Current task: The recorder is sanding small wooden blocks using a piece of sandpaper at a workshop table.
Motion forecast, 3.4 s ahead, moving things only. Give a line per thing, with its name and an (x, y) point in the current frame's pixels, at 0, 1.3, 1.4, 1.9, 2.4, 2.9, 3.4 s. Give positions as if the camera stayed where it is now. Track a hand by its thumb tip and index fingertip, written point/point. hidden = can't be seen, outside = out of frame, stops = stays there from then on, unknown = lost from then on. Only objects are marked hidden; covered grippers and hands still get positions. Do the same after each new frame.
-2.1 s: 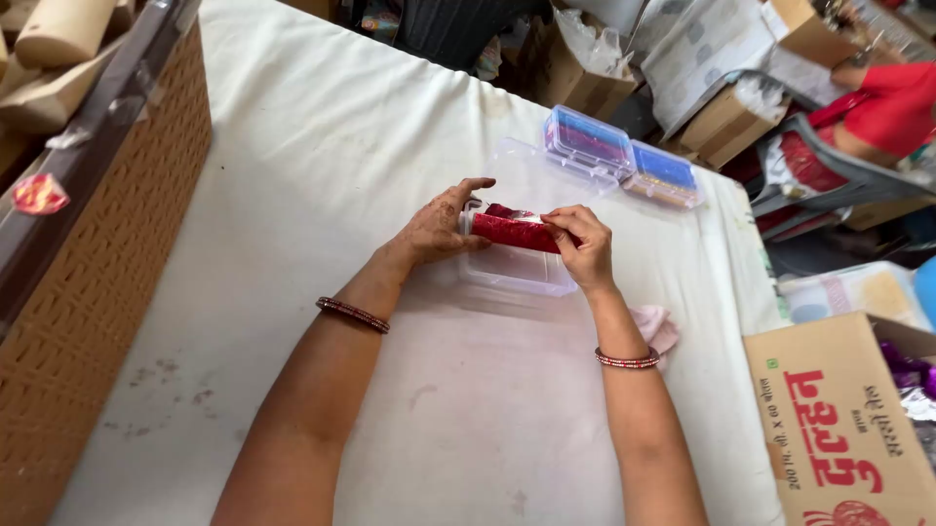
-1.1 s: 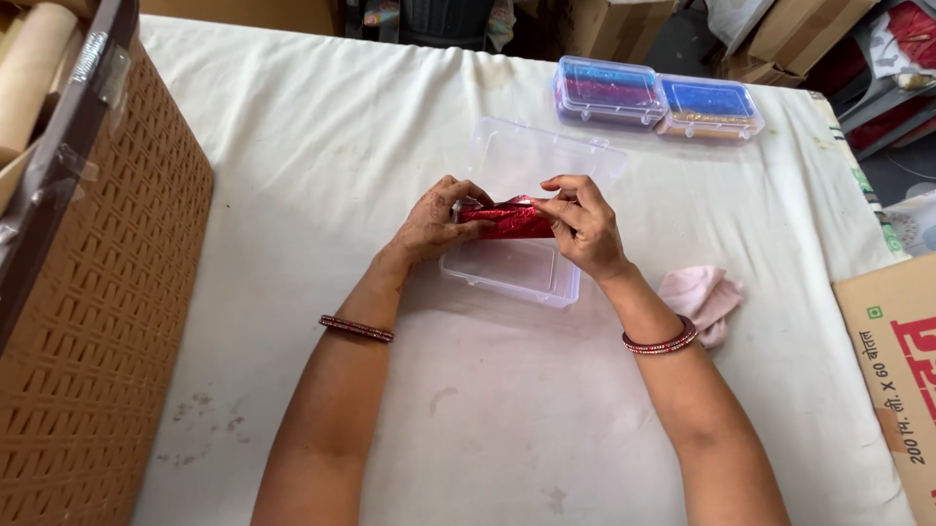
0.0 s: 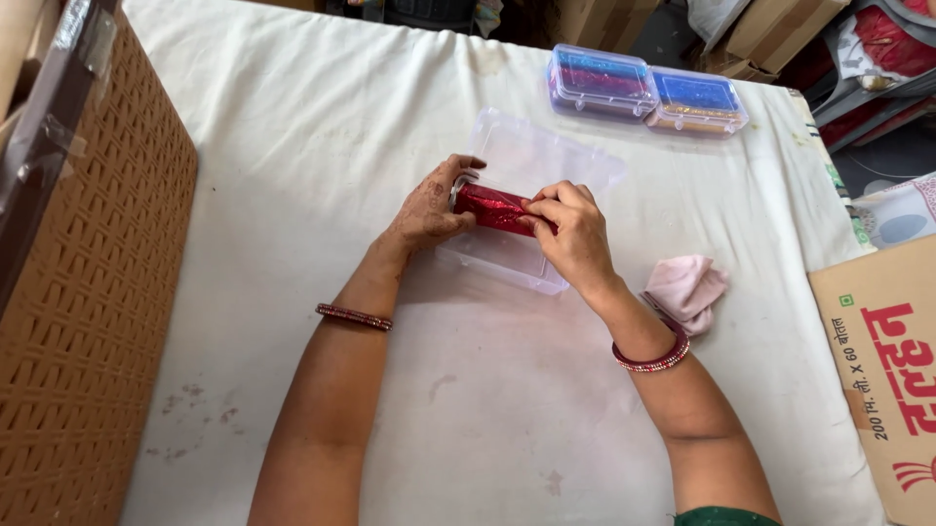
red foil-wrapped block: (505, 210) (514, 240) (518, 240) (518, 222) (526, 217) (530, 217) (655, 241)
clear plastic hinged box: (524, 216) (513, 218) (520, 217) (523, 213) (525, 207) (529, 207) (564, 222)
left hand: (468, 221)/(478, 167) (477, 179)/(475, 172) (487, 208)/(478, 171) (472, 215)/(473, 191) (472, 207)/(475, 185) (474, 198)/(475, 178) (466, 175)/(456, 167)
right hand: (525, 217)/(526, 210) (512, 238)/(515, 208) (515, 240)/(518, 211) (523, 215)/(527, 198) (520, 210)/(530, 194) (529, 211)/(528, 184) (500, 254)/(510, 251)

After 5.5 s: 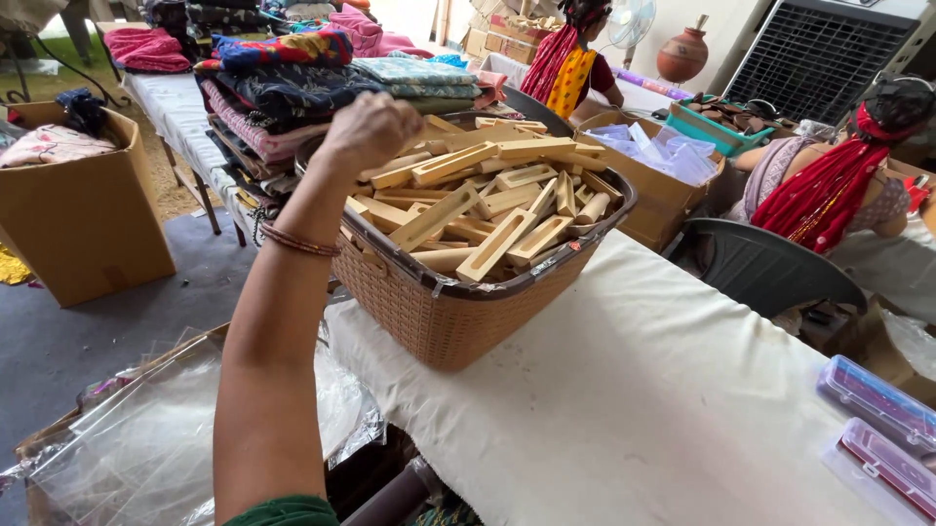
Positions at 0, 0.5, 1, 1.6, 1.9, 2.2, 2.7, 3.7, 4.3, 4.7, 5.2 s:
pale pink cloth: hidden hidden outside (857, 505) (834, 470) (744, 435) (807, 456) (781, 482) (784, 467) (749, 427) (798, 452)
grooved wooden block: hidden hidden hidden (749, 453) (741, 453) (756, 471) (739, 456) (723, 470) (733, 465) (778, 450) (746, 428)
grooved wooden block: hidden hidden hidden (749, 458) (777, 469) (806, 494) (786, 470) (768, 479) (811, 493) stops
left hand: (423, 130)/(413, 131) (460, 148)/(440, 136) (450, 141)/(462, 112) (712, 446)/(740, 425) (715, 461)/(729, 441) (699, 455)/(714, 392) (707, 478)/(728, 449) (713, 505)/(723, 438) (708, 467)/(720, 442) (731, 425)/(746, 449) (717, 414)/(731, 428)

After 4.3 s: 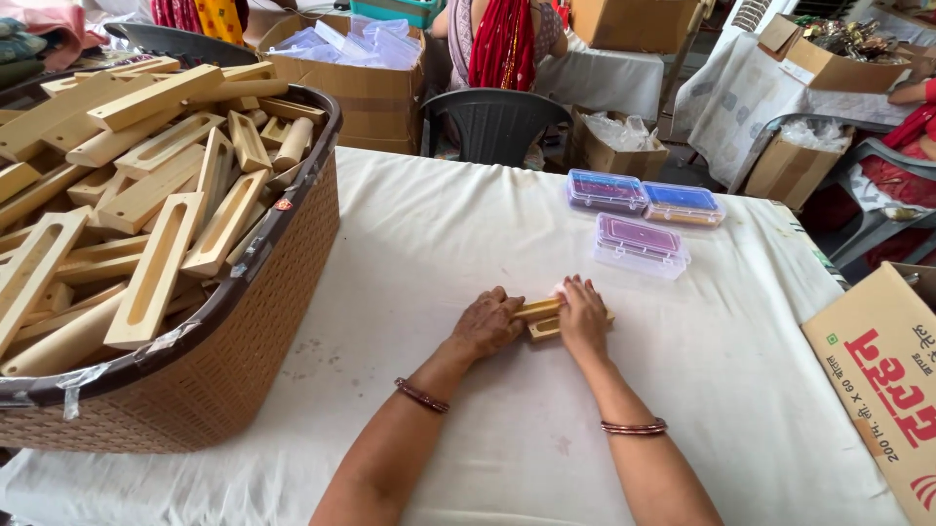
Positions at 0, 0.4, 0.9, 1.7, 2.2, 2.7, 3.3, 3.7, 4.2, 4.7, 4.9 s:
pale pink cloth: (563, 291) (526, 283) (562, 281) (537, 293) (549, 300) (546, 298) (539, 288) (575, 279) (558, 286) (532, 290) (571, 287)
grooved wooden block: (538, 308) (548, 273) (527, 268) (543, 280) (531, 283) (532, 287) (534, 292) (533, 311) (526, 308) (524, 274) (532, 297)
left hand: (523, 323)/(522, 297) (522, 278)/(541, 289) (510, 276)/(525, 279) (514, 290)/(530, 290) (525, 288)/(537, 278) (534, 291)/(541, 285) (534, 294)/(538, 288) (541, 310)/(544, 301) (514, 275)/(535, 290) (492, 268)/(520, 276) (535, 305)/(530, 279)
right hand: (555, 299)/(560, 278) (517, 293)/(516, 260) (550, 299)/(561, 269) (511, 325)/(513, 292) (542, 301)/(556, 287) (544, 300)/(552, 285) (516, 317)/(523, 276) (576, 281)/(571, 274) (532, 298)/(543, 259) (504, 325)/(498, 282) (550, 286)/(560, 263)

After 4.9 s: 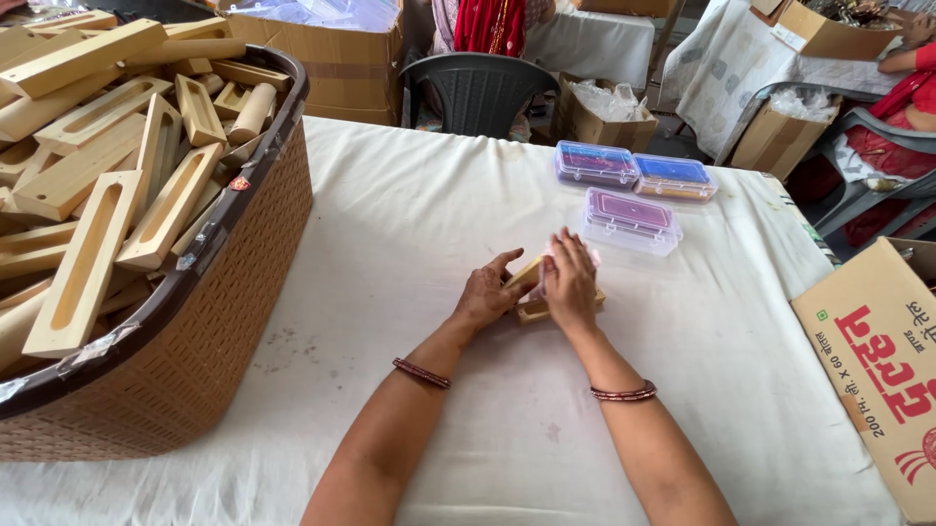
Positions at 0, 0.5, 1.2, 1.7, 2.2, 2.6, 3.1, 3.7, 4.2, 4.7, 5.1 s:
pale pink cloth: (563, 260) (566, 267) (577, 280) (556, 272) (546, 264) (558, 263) (552, 267) (534, 263) (528, 268) (559, 255) (572, 257)
grooved wooden block: (526, 275) (492, 288) stops
grooved wooden block: (559, 305) (557, 292) (556, 276) (527, 294) (529, 268) (533, 268) (529, 296) (519, 295) (554, 286) (545, 280) (541, 309)
left hand: (526, 279)/(520, 252) (562, 318)/(556, 287) (543, 278)/(545, 271) (521, 266)/(538, 270) (522, 267)/(530, 259) (525, 262)/(534, 262) (510, 265)/(531, 263) (486, 255)/(521, 251) (527, 283)/(532, 271) (547, 303)/(539, 269) (539, 291)/(546, 287)
right hand: (541, 259)/(552, 236) (574, 256)/(565, 246) (588, 247)/(589, 240) (523, 286)/(530, 251) (546, 266)/(565, 231) (546, 282)/(540, 269) (509, 297)/(519, 251) (503, 289)/(504, 248) (524, 282)/(516, 260) (572, 261)/(569, 238) (561, 264)/(562, 250)

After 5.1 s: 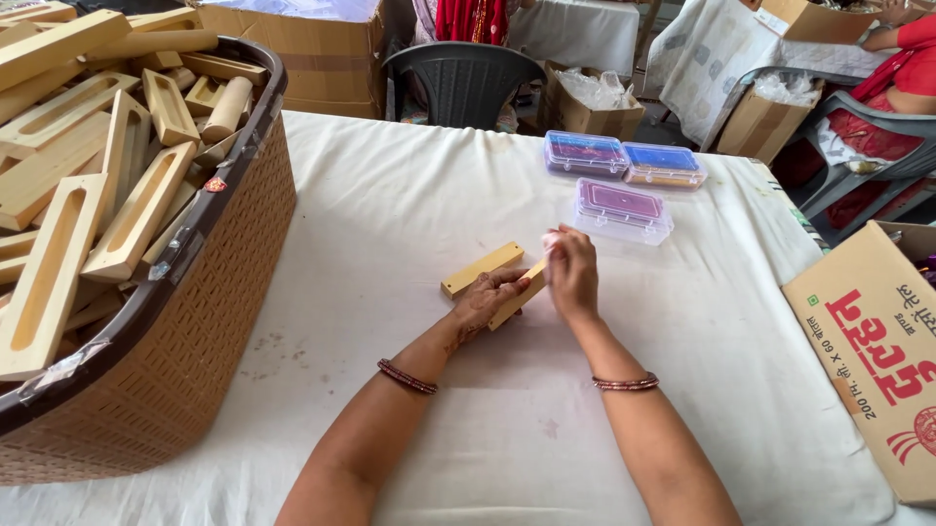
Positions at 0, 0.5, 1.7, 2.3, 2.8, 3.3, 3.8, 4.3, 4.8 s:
pale pink cloth: (553, 243) (507, 275) (546, 248) (566, 263) (557, 255) (563, 256) (553, 261) (547, 280) (510, 260)
grooved wooden block: (483, 270) (483, 270) (494, 274) (494, 263) (497, 263) (496, 267) (498, 277) (489, 275) (512, 272)
grooved wooden block: (519, 294) (504, 271) (509, 291) (504, 284) (507, 282) (508, 281) (509, 288) (515, 288) (531, 281)
left hand: (522, 278)/(528, 274) (493, 256)/(505, 245) (496, 319)/(496, 234) (507, 309)/(487, 224) (513, 303)/(475, 223) (504, 302)/(476, 227) (511, 309)/(489, 227) (513, 313)/(484, 225) (498, 298)/(470, 223)
right hand: (542, 250)/(543, 237) (496, 279)/(500, 243) (534, 262)/(541, 248) (520, 269)/(532, 253) (526, 270)/(528, 261) (532, 264)/(534, 262) (514, 273)/(534, 256) (526, 279)/(527, 271) (491, 287)/(485, 259)

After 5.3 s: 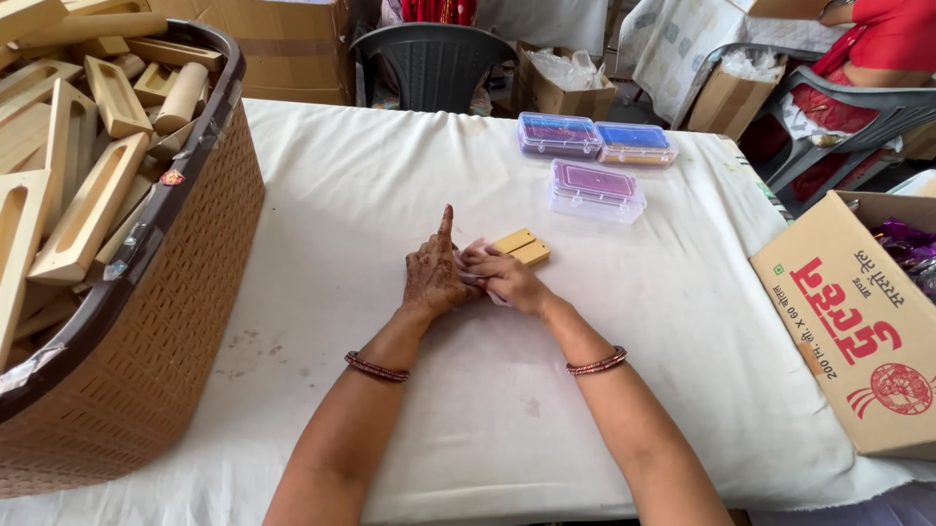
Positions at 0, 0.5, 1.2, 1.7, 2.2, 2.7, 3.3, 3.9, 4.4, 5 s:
pale pink cloth: (480, 263) (532, 255) (499, 244) (537, 265) (530, 240) (524, 230) (521, 238) (534, 250) (523, 233) (539, 240)
left hand: (484, 293)/(444, 207) (485, 295)/(447, 207) (487, 289)/(443, 207) (498, 296)/(482, 262) (490, 272)/(478, 270) (473, 265)/(476, 256) (479, 268)/(479, 258) (485, 293)/(480, 216) (492, 293)/(467, 212) (492, 293)/(485, 263)
right hand: (483, 278)/(466, 259) (531, 240)/(522, 237) (484, 266)/(486, 230) (531, 235)/(534, 243) (519, 244)/(521, 230) (494, 254)/(495, 230) (516, 255)/(513, 255) (538, 246)/(531, 246) (504, 250)/(510, 230) (548, 244)/(540, 240)

